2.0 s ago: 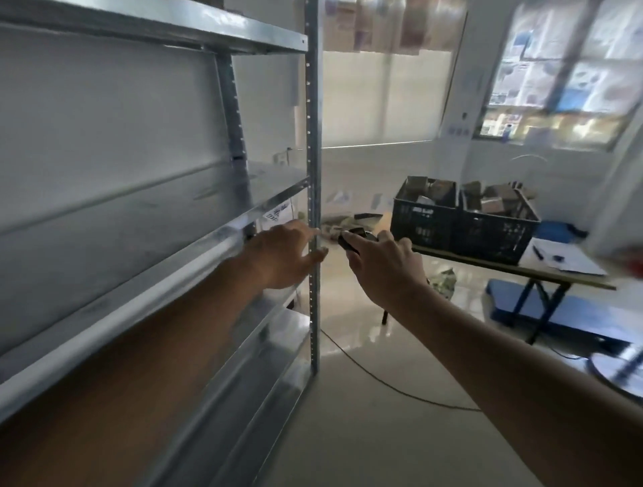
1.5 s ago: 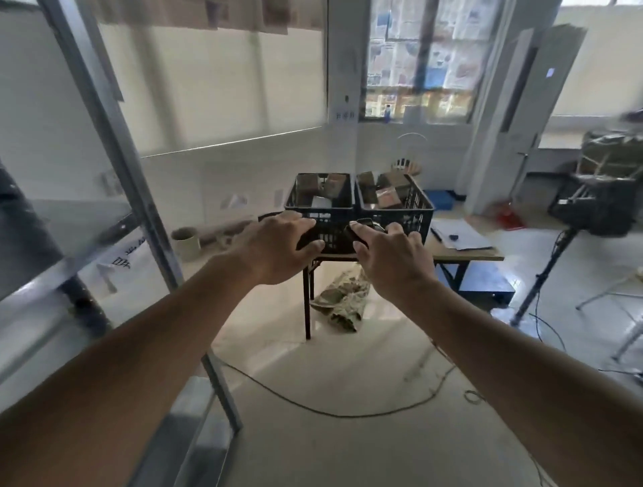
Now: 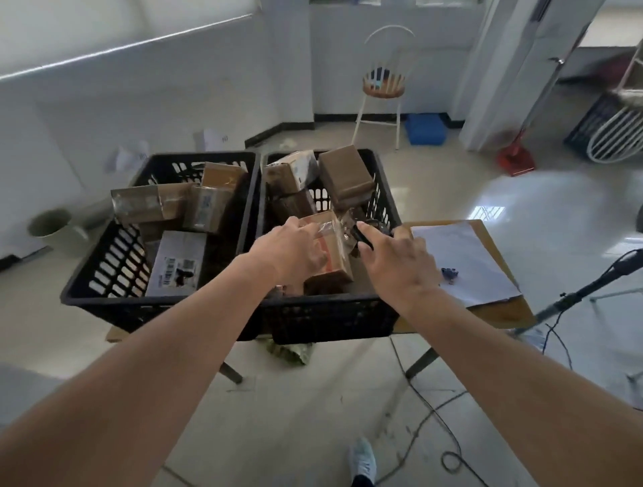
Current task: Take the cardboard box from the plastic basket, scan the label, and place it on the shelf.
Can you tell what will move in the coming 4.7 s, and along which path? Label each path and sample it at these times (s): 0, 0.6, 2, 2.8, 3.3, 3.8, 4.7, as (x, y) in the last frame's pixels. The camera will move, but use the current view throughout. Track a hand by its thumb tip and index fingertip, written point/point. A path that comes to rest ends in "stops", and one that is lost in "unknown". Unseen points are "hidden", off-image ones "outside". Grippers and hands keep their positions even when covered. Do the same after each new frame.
black handheld barcode scanner: (370, 231) (371, 221) (348, 195) (348, 197) (339, 198) (339, 198) (308, 196)
taped cardboard box with white label: (325, 251) (327, 244) (295, 176) (289, 169) (282, 170) (268, 169) (251, 162)
left hand: (329, 253)/(317, 226) (344, 255)/(304, 214) (304, 193)/(287, 145) (288, 177)/(275, 138) (281, 176)/(270, 140) (263, 178)/(256, 140) (245, 172)/(240, 135)
right hand: (363, 239)/(363, 216) (369, 224)/(367, 207) (347, 194)/(327, 179) (345, 199)/(328, 184) (338, 200)/(321, 185) (334, 200)/(317, 188) (305, 198)/(291, 185)

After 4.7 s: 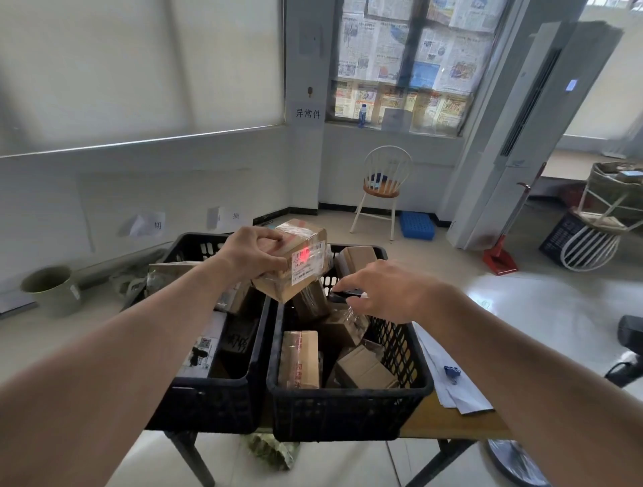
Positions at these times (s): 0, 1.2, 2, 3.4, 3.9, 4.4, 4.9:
black handheld barcode scanner: (345, 296) (308, 222) outside hidden hidden hidden hidden
taped cardboard box with white label: (292, 260) (264, 220) outside hidden hidden hidden hidden
left hand: (288, 268)/(286, 237) (253, 258)/(233, 199) unknown
right hand: (343, 299)/(329, 284) (314, 225)/(305, 201) outside unknown

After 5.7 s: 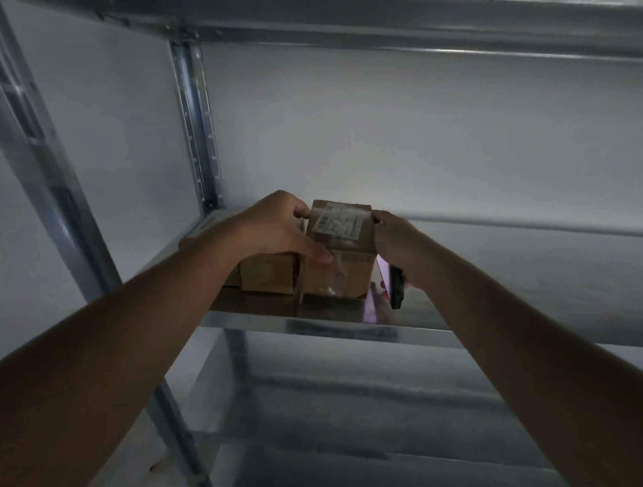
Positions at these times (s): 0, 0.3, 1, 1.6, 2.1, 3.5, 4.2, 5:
black handheld barcode scanner: (395, 284) (394, 286) (401, 283) (480, 234) outside hidden hidden hidden
taped cardboard box with white label: (339, 248) (339, 253) (336, 255) (324, 242) (324, 242) hidden hidden hidden
left hand: (331, 257)/(322, 222) (329, 265)/(317, 235) (324, 263)/(311, 240) (429, 251)/(421, 217) outside unknown
right hand: (381, 237)/(363, 228) (371, 242)/(357, 227) (376, 238)/(363, 216) (470, 251)/(471, 215) outside unknown

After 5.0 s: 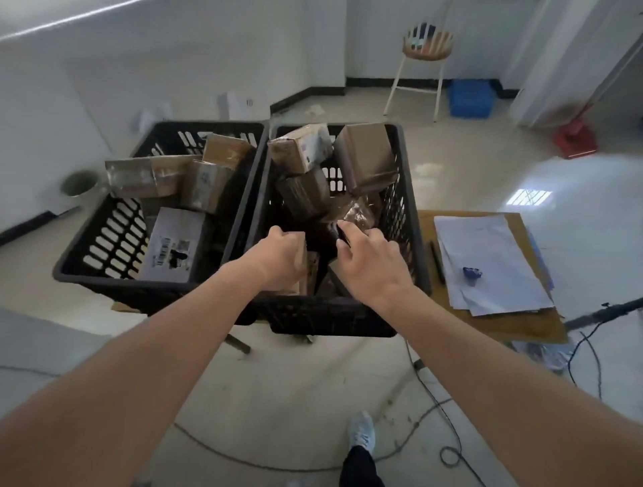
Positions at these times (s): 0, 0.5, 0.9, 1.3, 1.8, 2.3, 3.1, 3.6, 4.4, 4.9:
black handheld barcode scanner: (344, 232) (343, 226) (347, 219) (348, 210) (351, 178) hidden hidden (354, 180) (357, 173) (351, 169)
cardboard box with torn label and handwriting: (293, 263) (293, 263) (306, 260) (306, 246) (304, 193) (303, 179) (288, 161) (287, 154) (280, 150) (297, 153)
left hand: (300, 263)/(298, 253) (312, 282)/(303, 222) (329, 279)/(282, 250) (319, 248)/(279, 240) (312, 208)/(275, 188) (281, 218)/(283, 159) (252, 140)/(236, 144) (261, 152)/(237, 137) (270, 157)/(239, 150) (278, 167)/(262, 126)
right hand: (340, 239)/(341, 218) (345, 230)/(344, 216) (346, 224)/(347, 209) (345, 214)/(347, 199) (350, 181)/(352, 168) (359, 177)/(355, 152) (350, 193)/(341, 163) (360, 180)/(355, 159) (359, 180)/(356, 147) (348, 177)/(343, 149)

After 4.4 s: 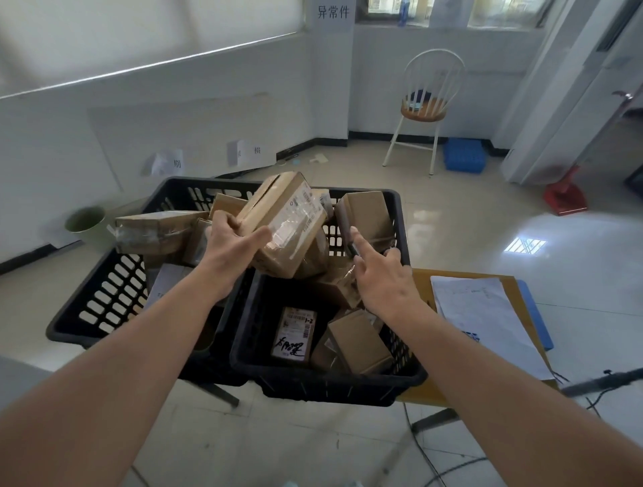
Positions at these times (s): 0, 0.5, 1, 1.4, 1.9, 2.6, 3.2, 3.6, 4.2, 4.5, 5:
black handheld barcode scanner: (356, 247) (350, 245) (336, 254) (337, 267) (336, 254) (287, 150) (146, 140) outside hidden hidden hidden
cardboard box with torn label and handwriting: (284, 224) (300, 227) (287, 227) (284, 229) (281, 222) (224, 170) (54, 203) hidden hidden hidden hidden
left hand: (274, 232)/(246, 223) (282, 241)/(269, 202) (268, 251)/(266, 204) (266, 252)/(265, 206) (265, 249)/(260, 200) (214, 227)/(190, 163) (56, 257)/(2, 223) unknown
right hand: (357, 254)/(356, 223) (348, 254)/(343, 226) (338, 255)/(325, 237) (338, 266)/(324, 251) (336, 254)/(323, 234) (285, 170)/(277, 132) (165, 188)/(126, 132) outside unknown

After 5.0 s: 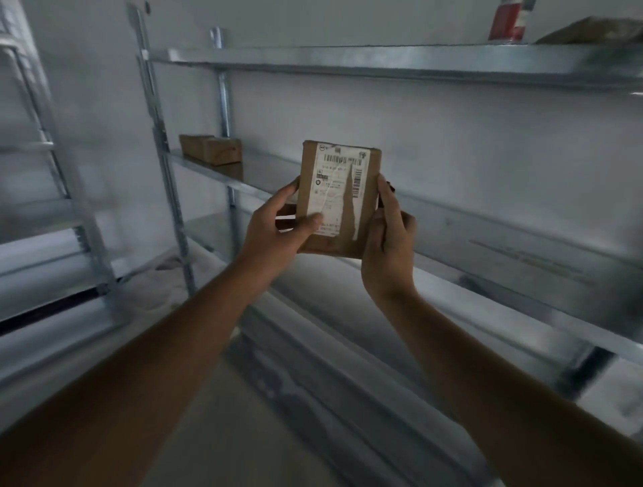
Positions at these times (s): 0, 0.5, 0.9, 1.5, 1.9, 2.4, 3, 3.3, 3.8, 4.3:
black handheld barcode scanner: (390, 188) (260, 147) (231, 126) (234, 162) (234, 161) (241, 166) (248, 173) (248, 173) (248, 173) (245, 142)
cardboard box with torn label and handwriting: (339, 199) (226, 153) (201, 130) (218, 127) (216, 131) (219, 140) (225, 146) (224, 146) (221, 146) (217, 140)
left hand: (321, 215)/(307, 180) (214, 164)/(211, 144) (202, 148)/(193, 124) (217, 148)/(218, 125) (212, 144)/(221, 128) (216, 149)/(227, 140) (217, 151)/(234, 145) (218, 152)/(230, 145) (216, 149)/(227, 148) (228, 144)/(242, 140)
right hand: (384, 215)/(385, 184) (257, 164)/(260, 143) (228, 140)/(231, 123) (239, 128)/(241, 116) (237, 131)/(237, 123) (246, 147)/(243, 143) (247, 154)/(254, 150) (247, 153)/(253, 150) (251, 147)/(260, 141) (238, 145)/(250, 137)

